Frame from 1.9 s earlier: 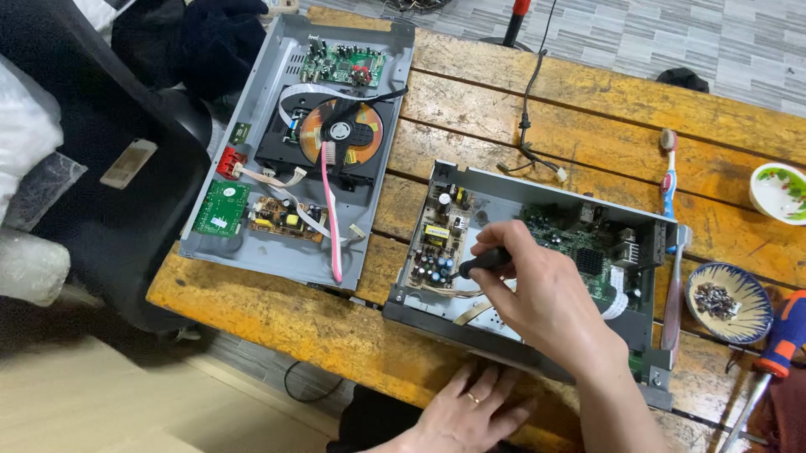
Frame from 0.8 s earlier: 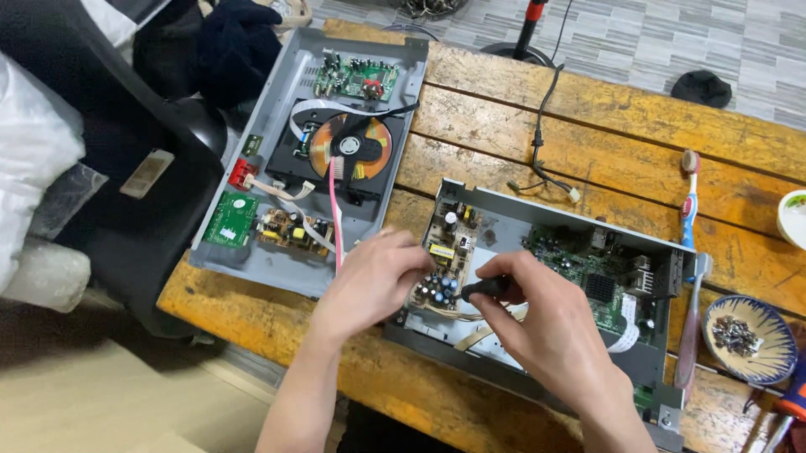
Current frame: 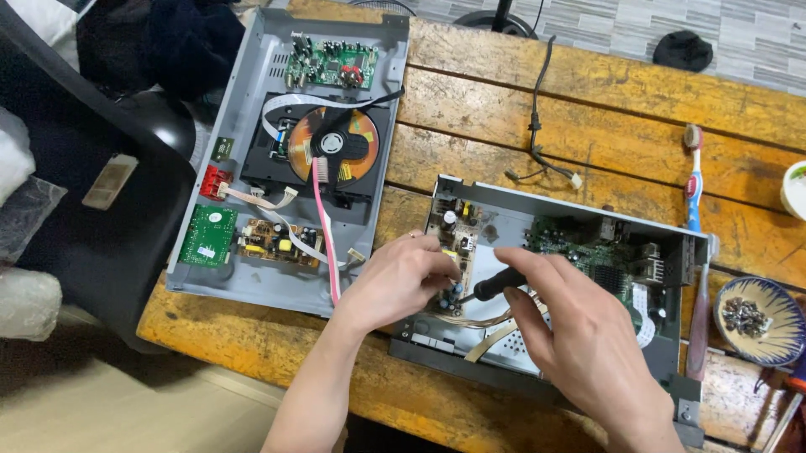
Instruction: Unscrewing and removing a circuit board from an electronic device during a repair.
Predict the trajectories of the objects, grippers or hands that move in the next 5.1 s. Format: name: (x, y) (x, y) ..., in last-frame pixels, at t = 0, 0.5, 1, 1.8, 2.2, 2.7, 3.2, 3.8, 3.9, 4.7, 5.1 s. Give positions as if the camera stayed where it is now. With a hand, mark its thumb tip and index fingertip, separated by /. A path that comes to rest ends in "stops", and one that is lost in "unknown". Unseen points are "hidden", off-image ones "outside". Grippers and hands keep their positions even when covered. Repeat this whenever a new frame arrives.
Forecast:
small black-handled screwdriver: (491, 287) (479, 306) (538, 297) (734, 317) (786, 319) (655, 299) (501, 289) (489, 293) (489, 293) (483, 304) (478, 300)
left hand: (449, 282)/(454, 278) (455, 286)/(461, 280) (462, 288)/(464, 283) (454, 296)/(456, 294) (467, 287)/(467, 287) (508, 356)/(474, 324) (519, 392)/(481, 334) stops
right hand: (511, 298)/(498, 251) (516, 319)/(473, 301) (557, 315)/(552, 273) (762, 333)/outside outside (683, 328)/(720, 296) (518, 300)/(517, 267) (503, 303)/(501, 270) (504, 303)/(502, 270) (498, 321)/(488, 293) (509, 311)/(484, 294)

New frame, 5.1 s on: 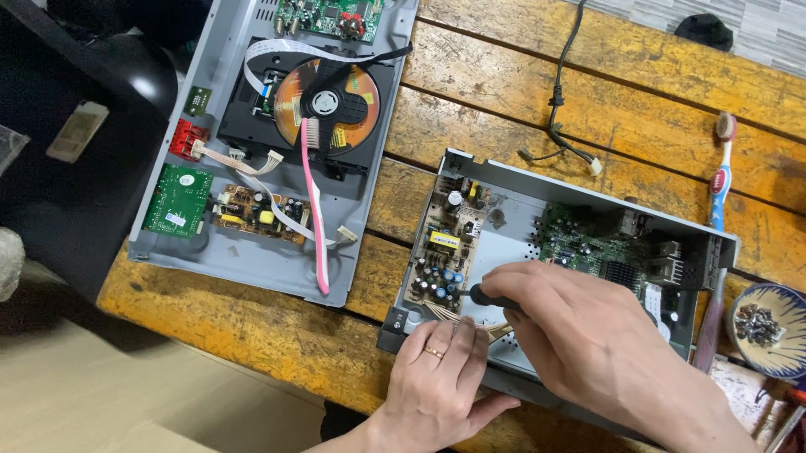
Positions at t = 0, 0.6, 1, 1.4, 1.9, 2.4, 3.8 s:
small black-handled screwdriver: (485, 296) (496, 282) (494, 283) (494, 282) (489, 292) (487, 290) (491, 302)
right hand: (520, 311)/(492, 290) (511, 294)/(509, 259) (507, 294)/(506, 261) (506, 294)/(503, 258) (517, 305)/(496, 282) (486, 307)/(480, 285) (494, 321)/(513, 308)

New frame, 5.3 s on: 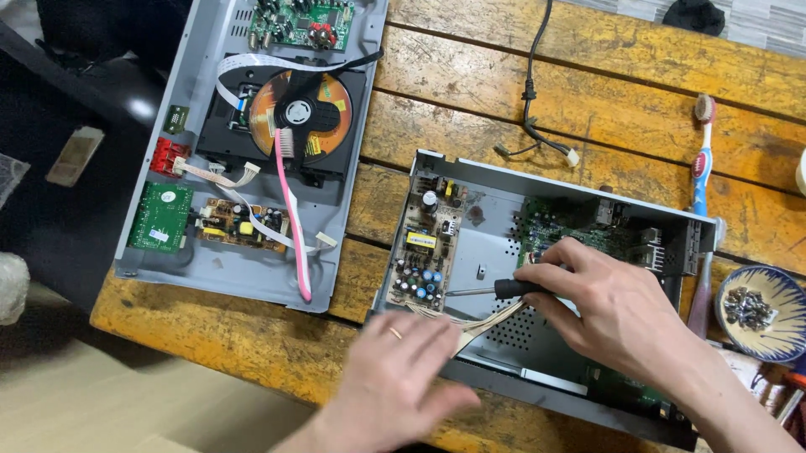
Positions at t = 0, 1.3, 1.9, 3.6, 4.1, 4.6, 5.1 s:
small black-handled screwdriver: (506, 288) (537, 301) (575, 309) (372, 218) (356, 225) stops
large blue and orange screwdriver: (771, 380) (771, 380) (771, 380) outside (612, 242) (589, 240) (569, 272)
left hand: (479, 399)/(461, 333) (435, 283)/(441, 283) (436, 289)/(444, 258) (391, 221)/(371, 216) (429, 261)/(439, 242) stops
right hand: (531, 298)/(518, 273) (509, 299)/(520, 285) (552, 306)/(555, 280) outside (688, 244)/(628, 198) (651, 238)/(601, 198) (627, 286)/(581, 237)

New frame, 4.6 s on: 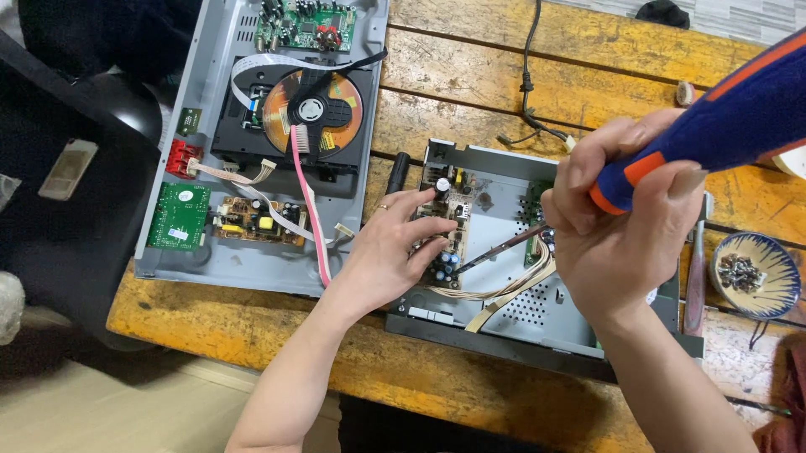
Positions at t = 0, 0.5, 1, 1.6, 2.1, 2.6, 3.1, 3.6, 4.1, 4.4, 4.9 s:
large blue and orange screwdriver: (617, 186) (602, 215) (587, 245) (607, 221) (603, 224) (621, 243) (625, 227) (651, 228) (626, 231) (620, 231) (595, 236)
left hand: (443, 242)/(454, 226) (441, 241)/(453, 224) (436, 239)/(451, 225) (427, 238)/(450, 226) (426, 236)/(452, 224) (494, 282)/(505, 267) (498, 278)/(498, 269) (502, 282)/(506, 267) (498, 281)/(498, 269) (497, 280)/(497, 267) (495, 283)/(484, 271)
right hand: (678, 169)/(625, 151) (662, 207)/(611, 183) (578, 261)/(572, 241) (576, 259)/(629, 149) (563, 244)/(596, 190) (614, 265)/(667, 180) (606, 255)/(700, 162) (641, 254)/(747, 159) (615, 254)/(707, 165) (613, 249)/(704, 165) (578, 237)/(626, 168)

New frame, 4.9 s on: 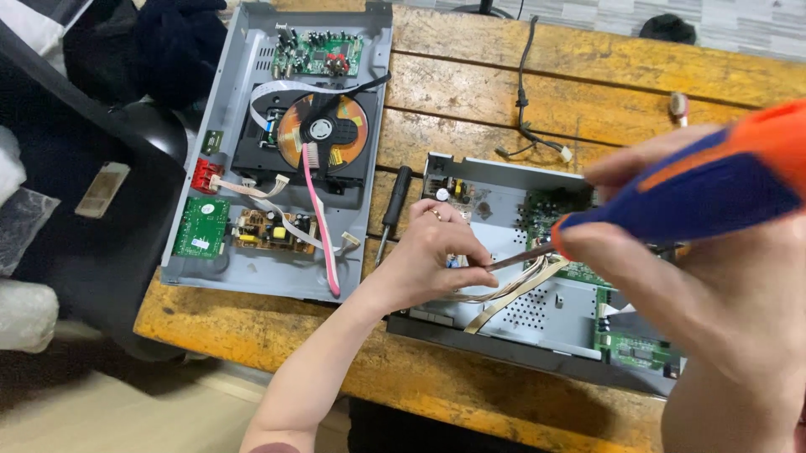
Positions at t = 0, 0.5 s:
large blue and orange screwdriver: (573, 230) (559, 204)
right hand: (560, 233)/(601, 170) (533, 204)/(591, 101)

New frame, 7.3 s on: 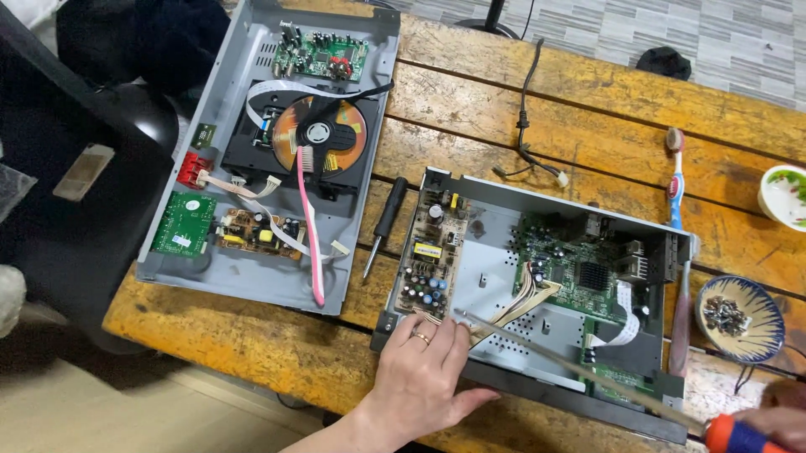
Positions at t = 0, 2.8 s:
left hand: (504, 395)/(463, 330) (427, 288)/(431, 244)

